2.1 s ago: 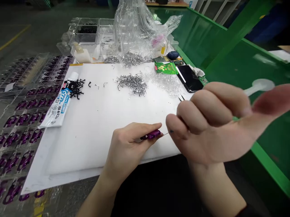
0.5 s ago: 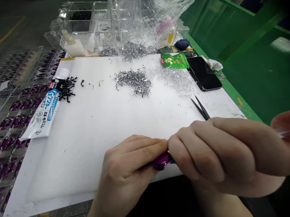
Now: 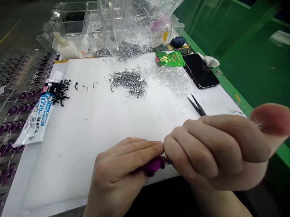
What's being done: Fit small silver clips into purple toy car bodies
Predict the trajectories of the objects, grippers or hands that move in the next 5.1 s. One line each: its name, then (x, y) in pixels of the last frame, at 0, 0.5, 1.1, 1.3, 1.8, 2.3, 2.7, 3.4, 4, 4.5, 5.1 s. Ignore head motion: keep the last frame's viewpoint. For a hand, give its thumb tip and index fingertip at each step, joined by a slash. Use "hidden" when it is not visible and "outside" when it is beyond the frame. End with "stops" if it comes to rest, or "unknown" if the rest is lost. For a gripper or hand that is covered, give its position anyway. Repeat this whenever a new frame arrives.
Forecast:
purple toy car body: (153, 166) (151, 166) (131, 159) (128, 159) (135, 152) (141, 145) (143, 148) (139, 157) (140, 158) (137, 152) (133, 142)
clear syringe with blue needle: (259, 126) (259, 126) (138, 108) stops
small silver clip: hidden hidden hidden hidden (129, 89) (164, 138) (158, 153) (152, 152) hidden hidden hidden
left hand: (158, 159)/(176, 148) (155, 159)/(172, 147) (145, 155)/(151, 156) (138, 156)/(144, 158) (130, 156)/(154, 137) (146, 152)/(145, 126) (143, 152)/(148, 135) (142, 154)/(153, 145) (147, 161)/(148, 151) (138, 155)/(138, 142) (126, 145)/(135, 133)
right hand: (279, 100)/(245, 158) (277, 98)/(244, 157) (135, 113)/(135, 103) (137, 99)/(135, 96) (132, 88)/(128, 90) (167, 135)/(167, 122) (158, 168)/(178, 141) (169, 154)/(153, 159) (153, 172)/(156, 146) (178, 110)/(172, 107) (178, 86)/(174, 88)

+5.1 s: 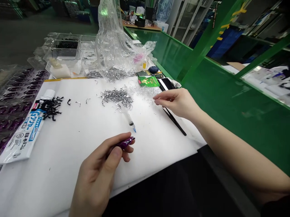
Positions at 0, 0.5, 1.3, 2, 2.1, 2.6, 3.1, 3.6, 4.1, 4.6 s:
purple toy car body: (124, 143) (128, 145) (126, 146) (125, 152) (126, 151) (127, 154) (124, 157) (116, 162) (120, 166) (110, 161)
small clear clip: hidden (150, 107) (142, 136) (134, 143) (135, 141) hidden hidden hidden hidden hidden
small curved black clip: (69, 102) (69, 102) (69, 102) (69, 102) (69, 102) (69, 102) (69, 102) (69, 102) (75, 96) (87, 84)
left hand: (119, 146)/(126, 136) (123, 144)/(130, 137) (120, 145)/(132, 139) (127, 150)/(135, 141) (127, 151)/(135, 142) (133, 157)/(139, 143) (132, 161)/(127, 142) (122, 162)/(117, 146) (127, 173)/(125, 148) (109, 164)/(121, 148)
right hand: (155, 102)/(153, 103) (154, 108)/(151, 110) (141, 143)/(144, 135) (145, 147)/(134, 150) (145, 147)/(136, 150) (138, 161)/(136, 136) (142, 163)/(135, 124) (121, 126)/(112, 116) (75, 105)/(63, 114) (81, 93)/(70, 87)

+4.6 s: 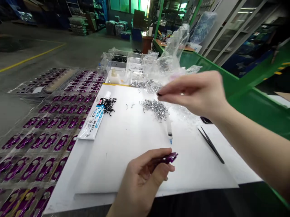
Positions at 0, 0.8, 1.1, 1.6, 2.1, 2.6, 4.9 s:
purple toy car body: (165, 160) (174, 161) (175, 163) (176, 166) (173, 168) (177, 177) hidden
small curved black clip: (159, 95) (193, 161) (190, 165) (190, 167) (190, 170) hidden hidden
left hand: (168, 161)/(172, 151) (174, 165)/(177, 151) (171, 164)/(177, 153) (179, 167)/(182, 155) (177, 173)/(179, 156) (182, 188)/(184, 166) (130, 176)/(122, 168)
right hand: (156, 101)/(155, 96) (185, 171)/(198, 160) (194, 172)/(191, 174) (196, 167)/(192, 171) (184, 176)/(189, 164) (191, 185)/(184, 162) (165, 128)/(166, 121)

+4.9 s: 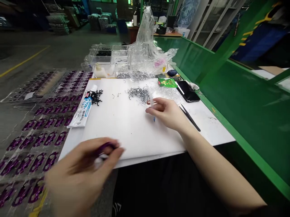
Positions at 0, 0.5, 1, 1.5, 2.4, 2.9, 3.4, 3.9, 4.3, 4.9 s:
purple toy car body: (103, 149) (151, 137) (154, 141) (154, 140) (150, 142) (148, 137) (148, 140) (148, 140) (136, 124) (144, 126)
clear syringe with blue needle: (153, 108) (199, 106) (195, 115) (193, 113) (190, 110) (193, 96) (149, 106) stops
small silver clip: hidden hidden hidden hidden hidden hidden hidden (141, 102) (159, 106) (154, 122)
left hand: (113, 147)/(104, 140) (156, 136)/(162, 133) (153, 138)/(161, 142) (153, 138)/(162, 140) (151, 143)/(161, 132) (152, 139)/(159, 132) (153, 139)/(159, 134) (152, 139)/(158, 133) (133, 126)/(145, 117) (144, 129)/(149, 115)
right hand: (143, 108)/(146, 103) (211, 81)/(195, 118) (194, 90)/(191, 129) unknown

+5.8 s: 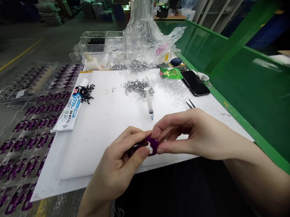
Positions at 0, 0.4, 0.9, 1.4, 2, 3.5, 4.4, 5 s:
purple toy car body: (146, 146) (142, 146) (138, 143) (140, 139) (145, 138) (147, 148) (139, 141) (145, 146)
small clear clip: hidden hidden hidden (163, 83) (170, 127) (156, 138) hidden hidden
left hand: (149, 147)/(162, 137) (148, 144)/(161, 133) (151, 147)/(145, 132) (149, 143)/(150, 127) (153, 142)/(152, 126) (157, 157)/(155, 136) (148, 145)/(146, 128) (153, 153)/(153, 133)
right hand: (158, 161)/(154, 143) (156, 158)/(151, 142) (141, 99)/(134, 104) (161, 85)/(164, 84) (168, 136)/(172, 121) (159, 162)/(156, 143) (144, 127)/(141, 123) (95, 86)/(92, 92)

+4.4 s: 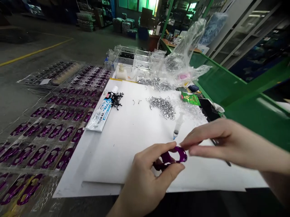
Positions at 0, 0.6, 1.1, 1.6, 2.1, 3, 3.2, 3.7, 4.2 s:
purple toy car body: (171, 158) (172, 164) (170, 157) (169, 154) (177, 160) (178, 160) (179, 161) (175, 164) (179, 165)
small curved black clip: hidden (120, 95) (131, 96) (150, 81) (197, 162) (196, 159) (197, 162) hidden hidden
small curved black clip: hidden hidden (132, 98) (132, 106) stops
left hand: (181, 164)/(179, 146) (183, 173)/(181, 152) (180, 159)/(181, 147) (180, 157)/(180, 145) (182, 159)/(183, 150) (182, 164)/(188, 149) (184, 169)/(188, 150) (183, 172)/(188, 157) (183, 172)/(189, 159)
right hand: (186, 147)/(181, 142) (125, 94)/(120, 97) (135, 97)/(130, 97) (151, 90)/(147, 85) (196, 164)/(198, 167) (188, 172)/(196, 148) (189, 174)/(202, 150) (187, 172)/(195, 148) (191, 174)/(196, 149)

